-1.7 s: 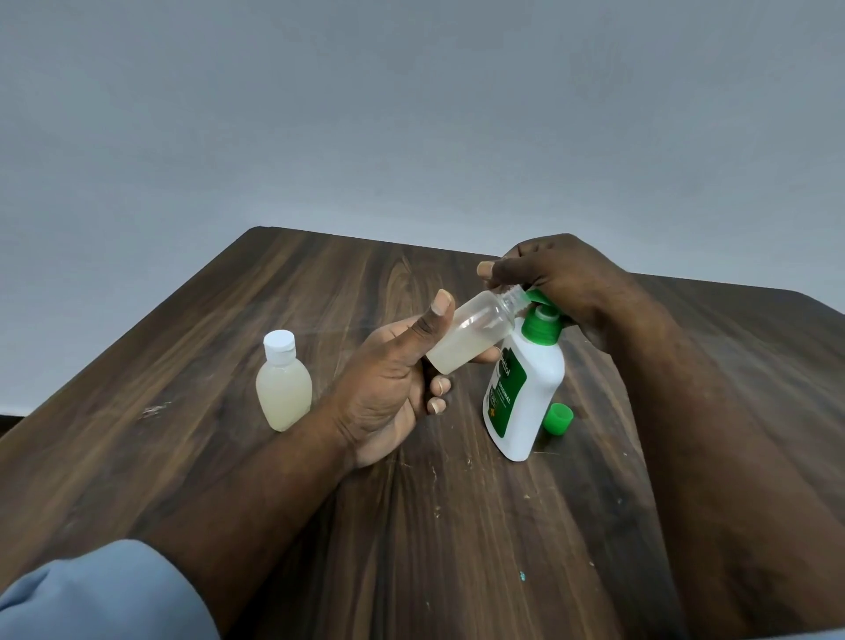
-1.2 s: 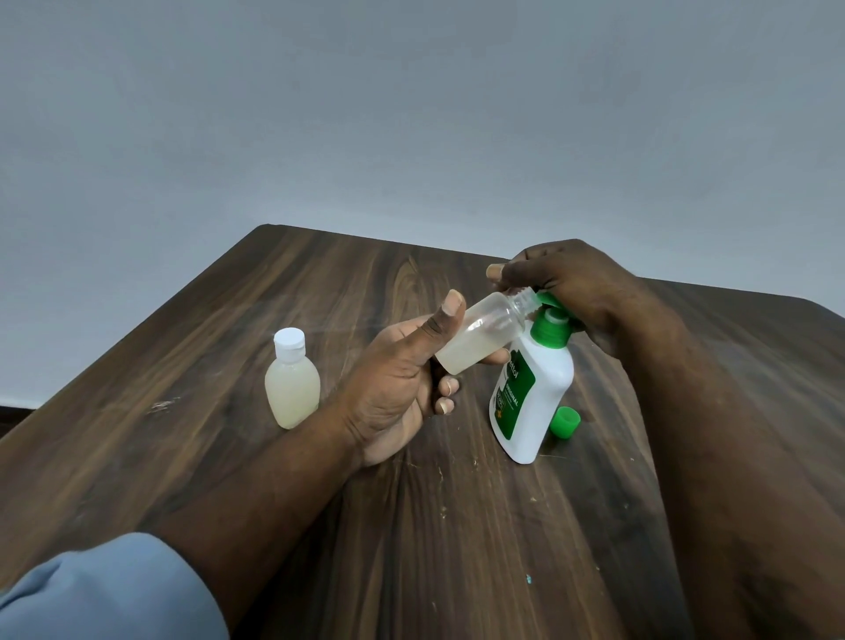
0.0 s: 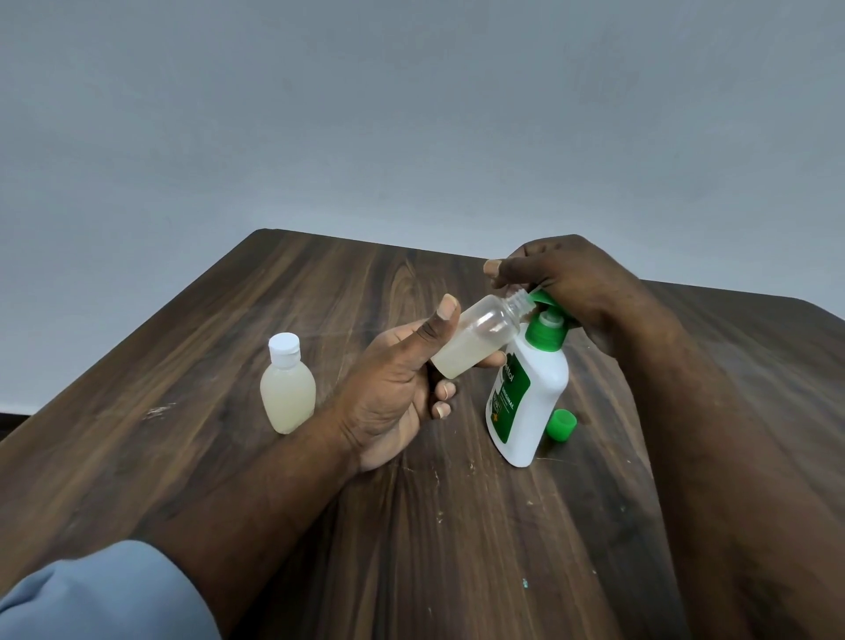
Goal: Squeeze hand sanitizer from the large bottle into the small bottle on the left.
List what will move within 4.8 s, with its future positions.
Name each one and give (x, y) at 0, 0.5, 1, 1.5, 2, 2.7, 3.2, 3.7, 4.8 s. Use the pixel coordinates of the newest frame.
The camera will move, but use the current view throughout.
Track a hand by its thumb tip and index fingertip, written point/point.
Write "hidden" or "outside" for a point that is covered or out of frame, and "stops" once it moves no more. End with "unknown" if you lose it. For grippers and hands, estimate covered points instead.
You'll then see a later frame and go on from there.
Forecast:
right hand: (495, 275)/(500, 289) (496, 275)/(502, 291) (490, 278)/(500, 293) (489, 281)/(501, 295) (492, 274)/(500, 287) (484, 278)/(496, 290) (484, 273)/(494, 289) (478, 278)/(494, 297) (480, 288)/(490, 305)

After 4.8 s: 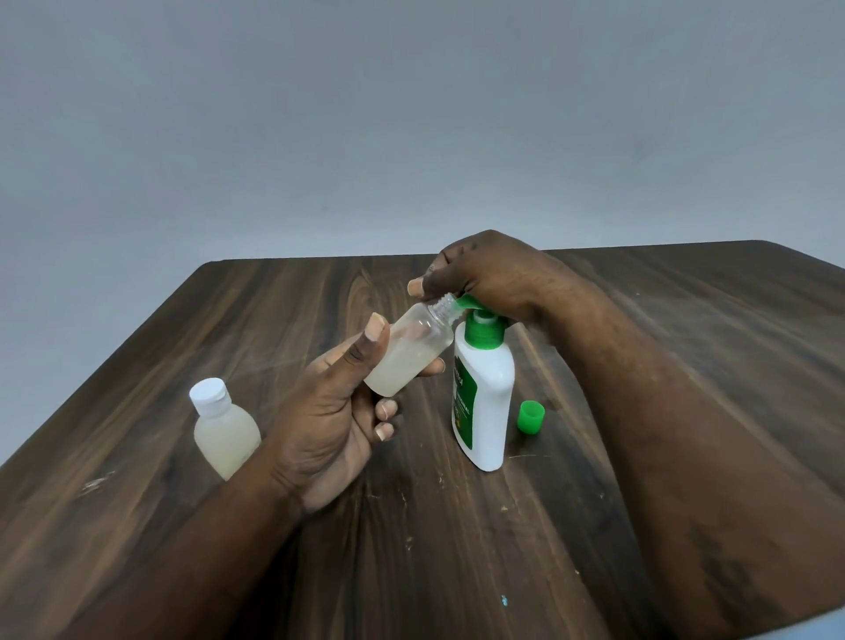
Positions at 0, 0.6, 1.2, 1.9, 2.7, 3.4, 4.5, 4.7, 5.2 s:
right hand: (419, 292)/(432, 308) (414, 288)/(432, 302) (416, 286)/(439, 295) stops

